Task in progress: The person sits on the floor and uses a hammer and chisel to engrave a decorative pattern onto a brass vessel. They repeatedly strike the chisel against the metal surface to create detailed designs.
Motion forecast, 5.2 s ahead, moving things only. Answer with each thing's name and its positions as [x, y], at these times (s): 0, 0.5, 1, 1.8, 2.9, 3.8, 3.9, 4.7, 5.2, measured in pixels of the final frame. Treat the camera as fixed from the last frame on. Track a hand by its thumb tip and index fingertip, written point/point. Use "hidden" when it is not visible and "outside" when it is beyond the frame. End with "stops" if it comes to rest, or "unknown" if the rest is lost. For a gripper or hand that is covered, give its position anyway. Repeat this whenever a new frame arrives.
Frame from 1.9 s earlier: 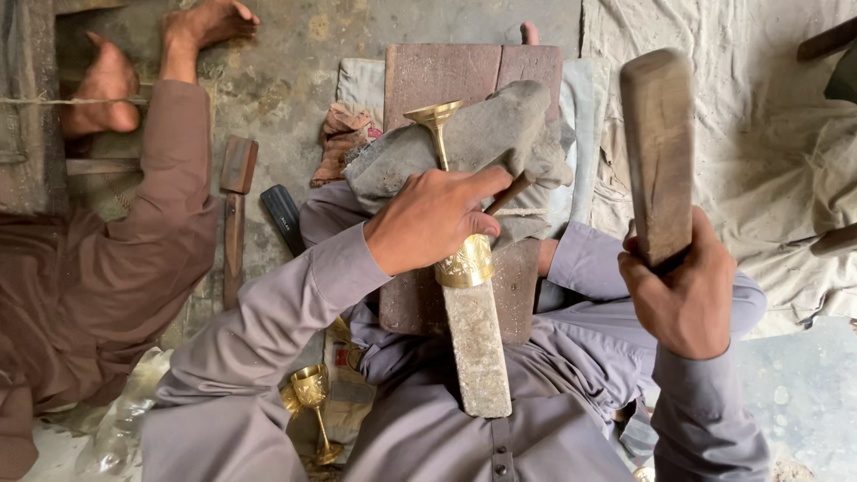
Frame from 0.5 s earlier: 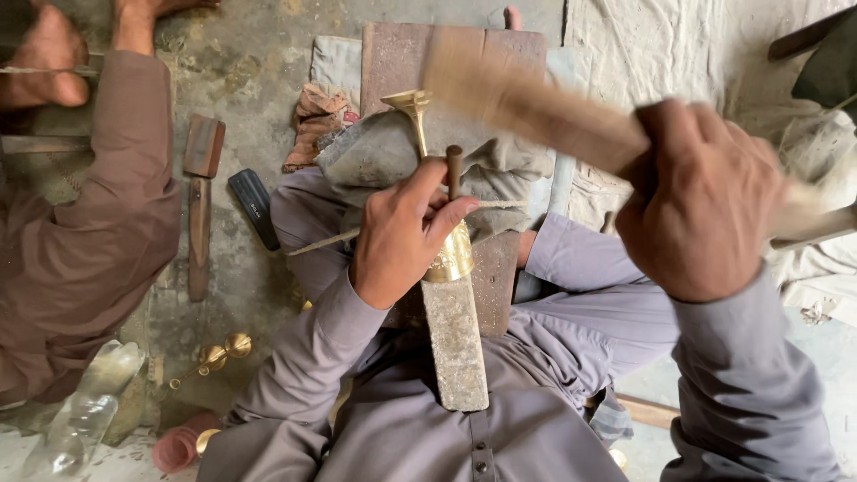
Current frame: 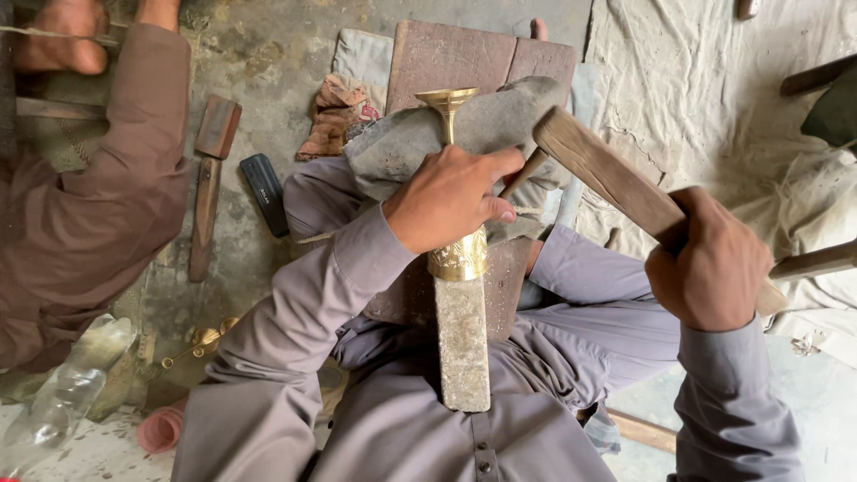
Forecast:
wooden striking stick: [649, 208] [644, 207] [655, 169] [661, 196] [661, 196] [676, 247] [673, 245] [609, 122] [611, 152]
small metal chisel: [520, 178] [528, 187] [496, 178] [523, 187] [495, 194] [486, 170] [485, 168] [492, 176] [490, 179]
left hand: [521, 214]/[518, 168] [519, 219]/[520, 180] [508, 207]/[485, 179] [519, 212]/[515, 182] [508, 217]/[492, 185] [499, 193]/[501, 139] [499, 193]/[495, 139] [508, 194]/[486, 168] [508, 196]/[493, 158]
right hand: [681, 234]/[677, 214] [673, 230]/[665, 211] [685, 174]/[679, 166] [672, 248]/[683, 223] [709, 206]/[703, 195] [625, 285]/[655, 268] [623, 277]/[653, 260] [653, 172]/[644, 137] [667, 162]/[658, 154]

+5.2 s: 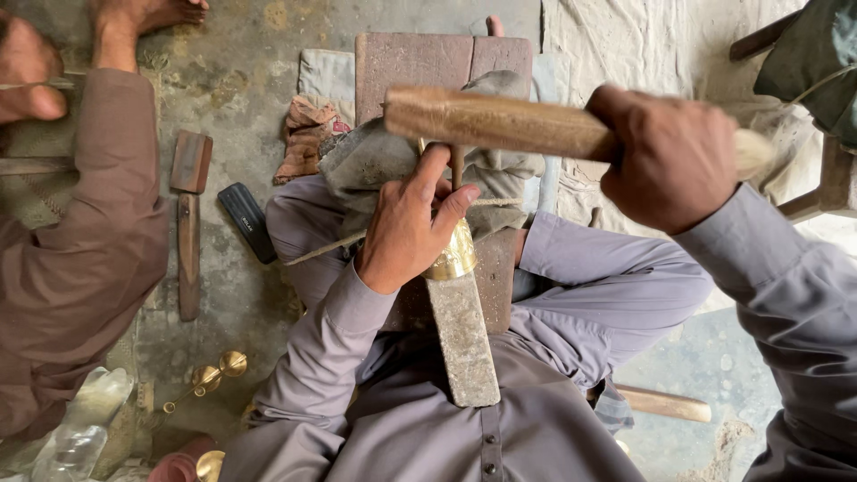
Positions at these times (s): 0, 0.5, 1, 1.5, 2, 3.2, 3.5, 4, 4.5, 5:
wooden striking stick: [569, 133] [575, 123] [560, 103] [561, 107] [563, 84] [567, 105] [586, 69] [583, 80] [604, 83] [580, 106]
right hand: [622, 135]/[613, 129] [614, 125]/[609, 117] [627, 138]/[607, 113] [625, 140]/[611, 119] [606, 134]/[604, 118] [635, 115]/[621, 99] [623, 122]/[618, 107] [640, 103]/[644, 91] [639, 124]/[641, 107] [631, 145]/[625, 124]

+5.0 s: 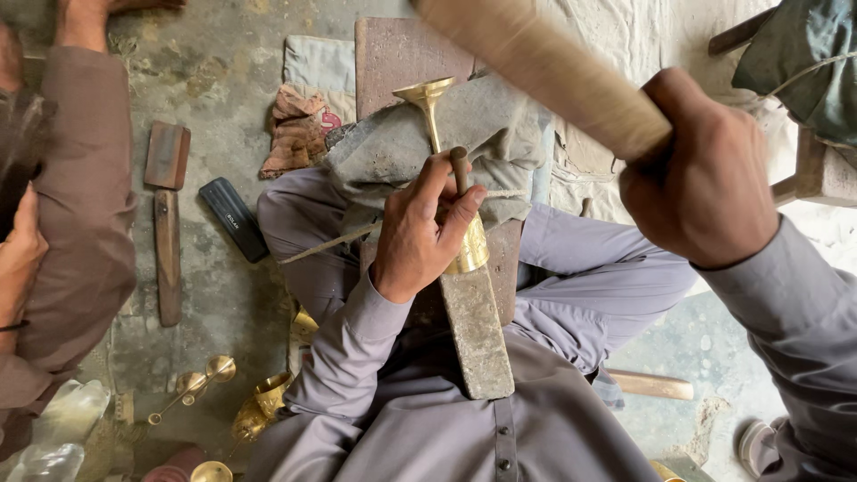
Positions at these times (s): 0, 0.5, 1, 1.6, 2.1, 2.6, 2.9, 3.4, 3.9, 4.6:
wooden striking stick: [596, 104] [601, 155] [601, 167] [572, 169] [572, 147] [575, 146] [600, 164] [585, 155] [597, 187] [587, 124]
small metal chisel: [462, 181] [465, 194] [471, 195] [470, 204] [471, 203] [472, 204] [473, 205] [474, 207] [471, 208] [456, 199]
left hand: [483, 188]/[467, 159] [489, 205]/[468, 189] [493, 208]/[470, 197] [489, 216]/[469, 204] [487, 218]/[479, 188] [490, 218]/[481, 186] [492, 222]/[482, 197] [491, 222]/[485, 186] [490, 223]/[487, 196] [477, 215]/[466, 186]
right hand: [645, 144]/[642, 123] [618, 178]/[662, 146] [649, 163]/[650, 161] [626, 172]/[628, 160] [631, 175]/[627, 150] [637, 176]/[632, 151] [648, 169]/[651, 159] [647, 184]/[643, 162] [656, 194]/[654, 186] [621, 205]/[643, 139]

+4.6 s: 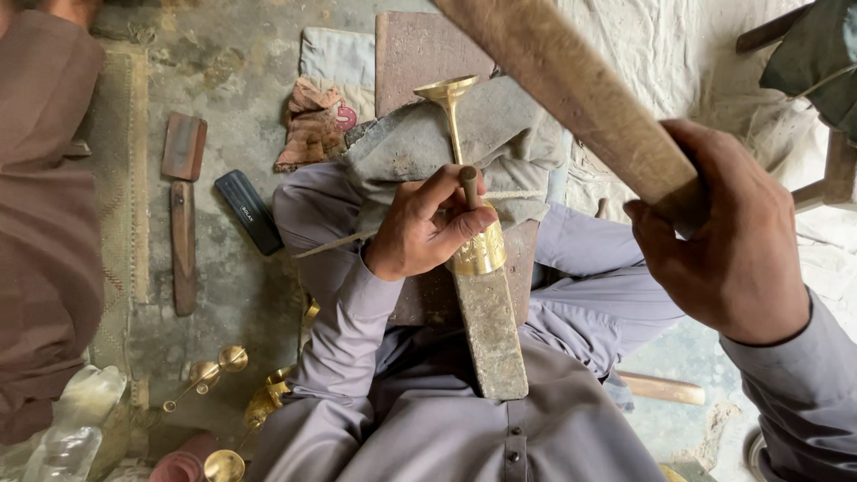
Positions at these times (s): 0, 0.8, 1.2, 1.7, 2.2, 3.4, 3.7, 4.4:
wooden striking stick: [609, 127] [604, 164] [580, 132] [614, 180] [633, 153] [548, 149] [499, 166] [664, 131]
small metal chisel: [471, 199] [472, 197] [471, 198] [472, 199] [469, 197] [403, 210] [386, 243] [483, 187]
left hand: [492, 216]/[482, 186] [493, 216]/[481, 196] [490, 218]/[479, 186] [491, 216]/[482, 197] [492, 210]/[476, 186] [422, 212]/[406, 200] [407, 246]/[390, 233] [511, 204]/[482, 171]
right hand: [641, 211]/[668, 145] [656, 170]/[669, 156] [660, 172]/[670, 134] [678, 183]/[703, 176] [742, 190]/[752, 141] [532, 245]/[574, 213] [463, 257]/[505, 210] [624, 230]/[677, 173]

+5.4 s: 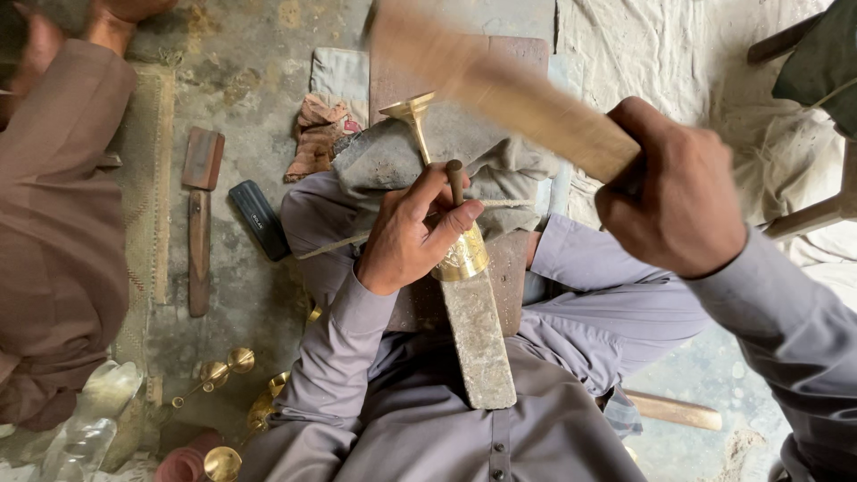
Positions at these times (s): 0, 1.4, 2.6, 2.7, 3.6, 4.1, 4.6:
wooden striking stick: [562, 123] [586, 115] [610, 115] [641, 108] [578, 134] [558, 136] [600, 100]
small metal chisel: [457, 193] [457, 199] [468, 179] [461, 178] stops
left hand: [476, 207]/[462, 189] [476, 209]/[463, 188] [485, 191]/[460, 180] [485, 189]/[456, 182] [476, 192]/[456, 152] [475, 192]/[461, 156] [476, 192]/[458, 167]
right hand: [635, 167]/[621, 148] [616, 162]/[618, 125] [691, 153]/[679, 117] [673, 138]/[670, 107] [628, 132]/[615, 126] [628, 137]/[619, 111] [602, 146]/[587, 103]

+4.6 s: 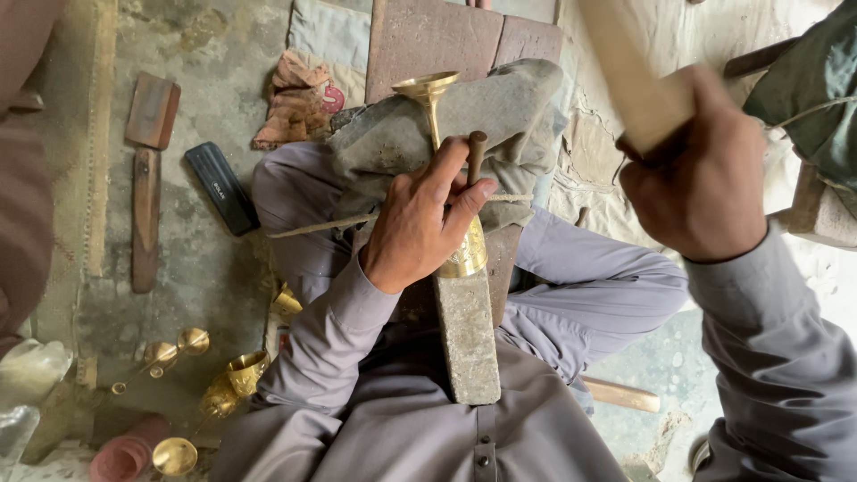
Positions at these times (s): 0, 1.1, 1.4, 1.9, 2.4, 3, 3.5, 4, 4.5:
wooden striking stick: [643, 100] [592, 121] [598, 130] [611, 114] [580, 112] [676, 30] [547, 102] [552, 125] [591, 130]
small metal chisel: [474, 167] [475, 171] [476, 167] [457, 183] [449, 183] stops
left hand: [493, 183]/[473, 152] [493, 187]/[480, 149] [491, 186]/[481, 157] [481, 192]/[461, 181] [468, 201]/[457, 176] [468, 201]/[459, 170] [461, 201]/[455, 169] [459, 200]/[456, 170] [465, 203]/[462, 172]
right hand: [634, 150]/[630, 102] [676, 152]/[671, 134] [673, 145]/[678, 142] [681, 162]/[677, 119] [643, 144]/[642, 111] [615, 103]/[625, 74] [649, 108]/[633, 112] [625, 113]/[630, 121] [684, 155]/[678, 157]

